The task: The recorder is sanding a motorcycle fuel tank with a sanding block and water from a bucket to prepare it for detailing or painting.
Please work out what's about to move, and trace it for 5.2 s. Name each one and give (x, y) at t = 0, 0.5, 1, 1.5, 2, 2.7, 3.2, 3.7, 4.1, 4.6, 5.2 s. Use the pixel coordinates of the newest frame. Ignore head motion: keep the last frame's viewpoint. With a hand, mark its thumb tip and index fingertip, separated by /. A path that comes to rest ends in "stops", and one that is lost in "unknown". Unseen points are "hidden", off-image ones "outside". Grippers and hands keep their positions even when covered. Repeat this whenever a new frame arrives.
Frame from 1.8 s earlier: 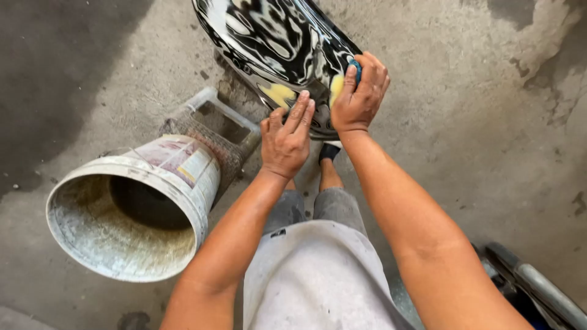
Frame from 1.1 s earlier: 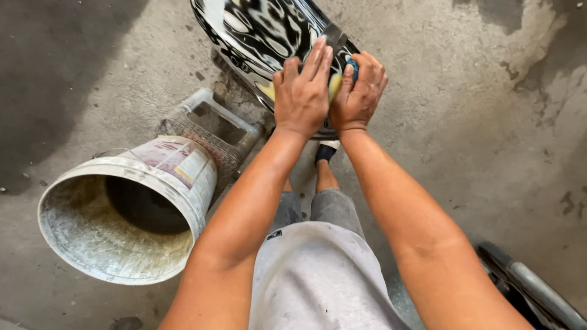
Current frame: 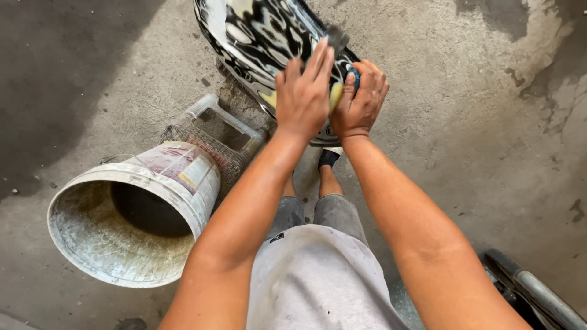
dark gray sanding block: (335, 39) (334, 30) (335, 25) (332, 38) (326, 53) (338, 33) (338, 28) (333, 32) (315, 31) (262, 154) (154, 233)
blue cloth: (354, 77) (353, 76) (355, 74) (352, 73) (352, 75) (356, 75) (357, 77) (355, 82) (358, 87) (328, 99) (144, 240)
black patterned motorcycle fuel tank: (280, 55) (280, 56) (283, 52) (280, 51) (280, 53) (282, 59) (283, 55) (284, 54) (283, 59) (276, 84) (233, 138)
left hand: (319, 79)/(325, 47) (316, 74)/(323, 42) (316, 65)/(323, 33) (314, 79)/(323, 47) (314, 88)/(320, 61) (328, 74)/(332, 39) (325, 62)/(330, 31) (326, 77)/(329, 43) (308, 71)/(312, 39) (263, 169)/(257, 152) (154, 236)/(153, 225)
right hand: (351, 74)/(354, 66) (352, 73)/(355, 65) (353, 72)/(357, 64) (351, 72)/(355, 63) (351, 74)/(355, 64) (352, 74)/(355, 65) (357, 75)/(358, 66) (358, 78)/(359, 70) (357, 82)/(358, 73) (320, 102)/(328, 85) (141, 251)/(136, 233)

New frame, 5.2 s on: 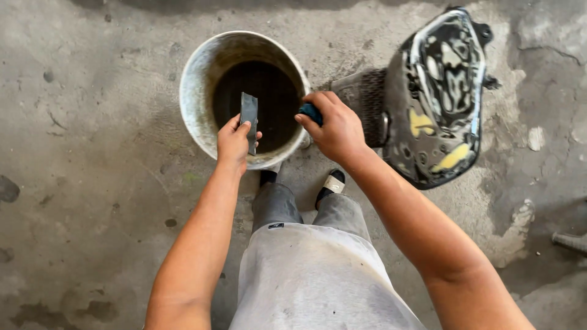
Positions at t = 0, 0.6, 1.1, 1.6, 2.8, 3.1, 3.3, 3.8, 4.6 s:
dark gray sanding block: (249, 119) (264, 119) (279, 124) (270, 144) (301, 158) (379, 161) (438, 149) (544, 169) (541, 153)
blue cloth: (310, 113) (294, 108) (281, 104) (286, 116) (298, 184) (358, 177) (431, 141) (518, 70) (567, 57)
black patterned motorcycle fuel tank: (437, 99) (437, 99) (437, 99) (437, 99) (437, 99) (437, 99) (437, 99) (437, 99) (512, 62)
left hand: (249, 121)/(253, 112) (264, 129)/(266, 120) (282, 129)/(291, 119) (270, 145)/(278, 134) (288, 151)/(303, 141) (358, 150)/(378, 150) (424, 140)/(442, 138) (513, 74)/(511, 63) (559, 85)/(552, 78)
right hand: (297, 119)/(306, 101) (290, 146)/(283, 138) (269, 98)/(283, 100) (285, 107)/(296, 114) (302, 140)/(304, 140) (403, 144)/(398, 132) (461, 135)/(462, 122) (559, 147)/(544, 144) (525, 146)/(545, 141)

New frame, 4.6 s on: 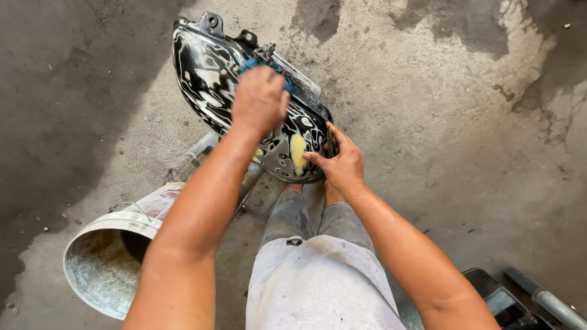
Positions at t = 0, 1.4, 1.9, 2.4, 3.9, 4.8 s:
dark gray sanding block: (329, 143) (272, 107) (257, 90) (253, 90) (276, 123) (277, 116)
blue cloth: (266, 73) (215, 90) (215, 92) stops
black patterned motorcycle fuel tank: (252, 96) (241, 100) (241, 104) stops
left hand: (285, 92)/(277, 90) (239, 97)/(227, 89) stops
right hand: (305, 157)/(329, 126) (261, 119)/(275, 100) (266, 104)/(263, 90) (265, 103)/(258, 89) (285, 137)/(276, 124) (290, 132)/(280, 120)

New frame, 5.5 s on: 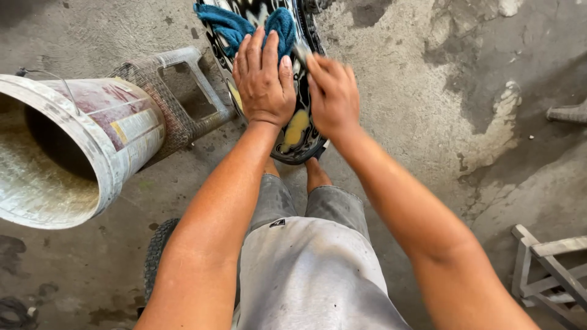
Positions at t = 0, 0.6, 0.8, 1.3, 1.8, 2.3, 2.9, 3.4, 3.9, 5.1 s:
dark gray sanding block: (304, 56) (299, 50) (322, 113) (315, 103) (303, 91) (302, 75) (290, 61) (298, 73) (305, 104) (292, 61)
left hand: (282, 58)/(270, 31) (281, 59)/(269, 32) (281, 58)/(269, 30) (278, 61)/(268, 31) (282, 61)/(271, 34) (288, 65)/(270, 35) (287, 63)/(269, 33) (286, 64)/(269, 34) (288, 63)/(270, 33) (292, 65)/(270, 34)
right hand: (312, 83)/(310, 63) (309, 77)/(305, 55) (321, 130)/(319, 112) (318, 128)/(315, 111) (311, 114)/(306, 95) (310, 95)/(304, 76) (305, 93)/(294, 71) (306, 103)/(298, 81) (311, 131)/(305, 111) (302, 90)/(296, 72)

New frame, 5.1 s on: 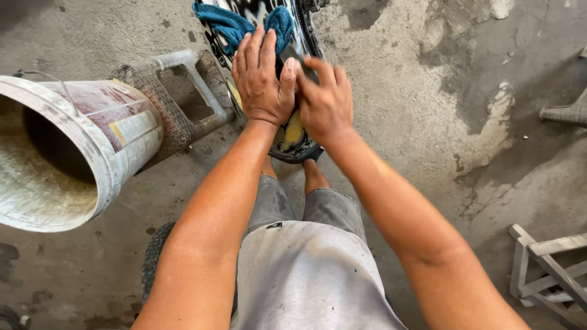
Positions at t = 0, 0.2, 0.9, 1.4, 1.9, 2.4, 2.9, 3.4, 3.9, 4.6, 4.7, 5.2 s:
dark gray sanding block: (292, 57) (305, 98) (293, 52) (292, 47) (299, 46) (309, 65) (310, 69) (309, 70) (327, 112) (316, 79) (298, 35) (329, 117)
left hand: (291, 60)/(270, 31) (290, 58)/(269, 27) (290, 54)/(269, 24) (288, 53)/(267, 25) (291, 56)/(269, 26) (293, 58)/(270, 28) (289, 57)/(268, 27) (291, 56)/(268, 27) (290, 57)/(265, 25) (293, 60)/(270, 30) (292, 59)/(270, 28) (287, 37)/(286, 19)
right hand: (301, 86)/(295, 67) (313, 125)/(308, 106) (309, 85)/(298, 63) (303, 78)/(297, 58) (311, 79)/(307, 57) (315, 92)/(313, 69) (316, 95)/(315, 74) (314, 93)/(314, 73) (328, 132)/(328, 113) (323, 100)/(321, 82) (309, 59)/(305, 38) (337, 136)/(335, 119)

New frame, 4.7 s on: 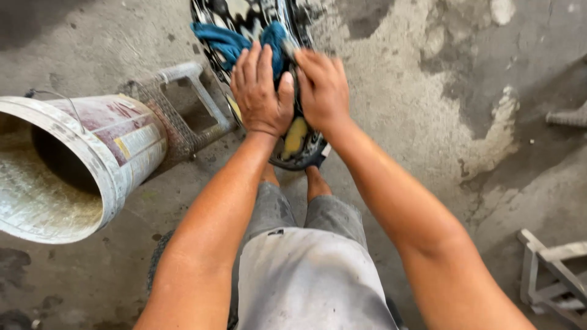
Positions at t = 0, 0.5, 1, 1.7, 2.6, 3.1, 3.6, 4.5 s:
dark gray sanding block: (291, 50) (324, 126) (384, 165) (372, 176) (106, 177) (137, 158) (159, 144) (82, 150)
blue cloth: (241, 42) (251, 41) (329, 98) (330, 169) (80, 191) hidden hidden (96, 177)
black patterned motorcycle fuel tank: (261, 69) (265, 78) (273, 76) stops
left hand: (285, 72)/(264, 44) (280, 51)/(279, 35) (329, 126)/(328, 118) (322, 198)/(322, 189) (80, 196)/(67, 184) (148, 169)/(148, 156) (133, 177)/(135, 162) (79, 190)/(82, 183)
right hand: (301, 71)/(298, 52) (331, 144)/(330, 128) (384, 174)/(386, 160) (375, 183)/(375, 169) (107, 184)/(100, 165) (180, 151)/(182, 140) (151, 144)/(154, 128) (99, 163)/(91, 150)

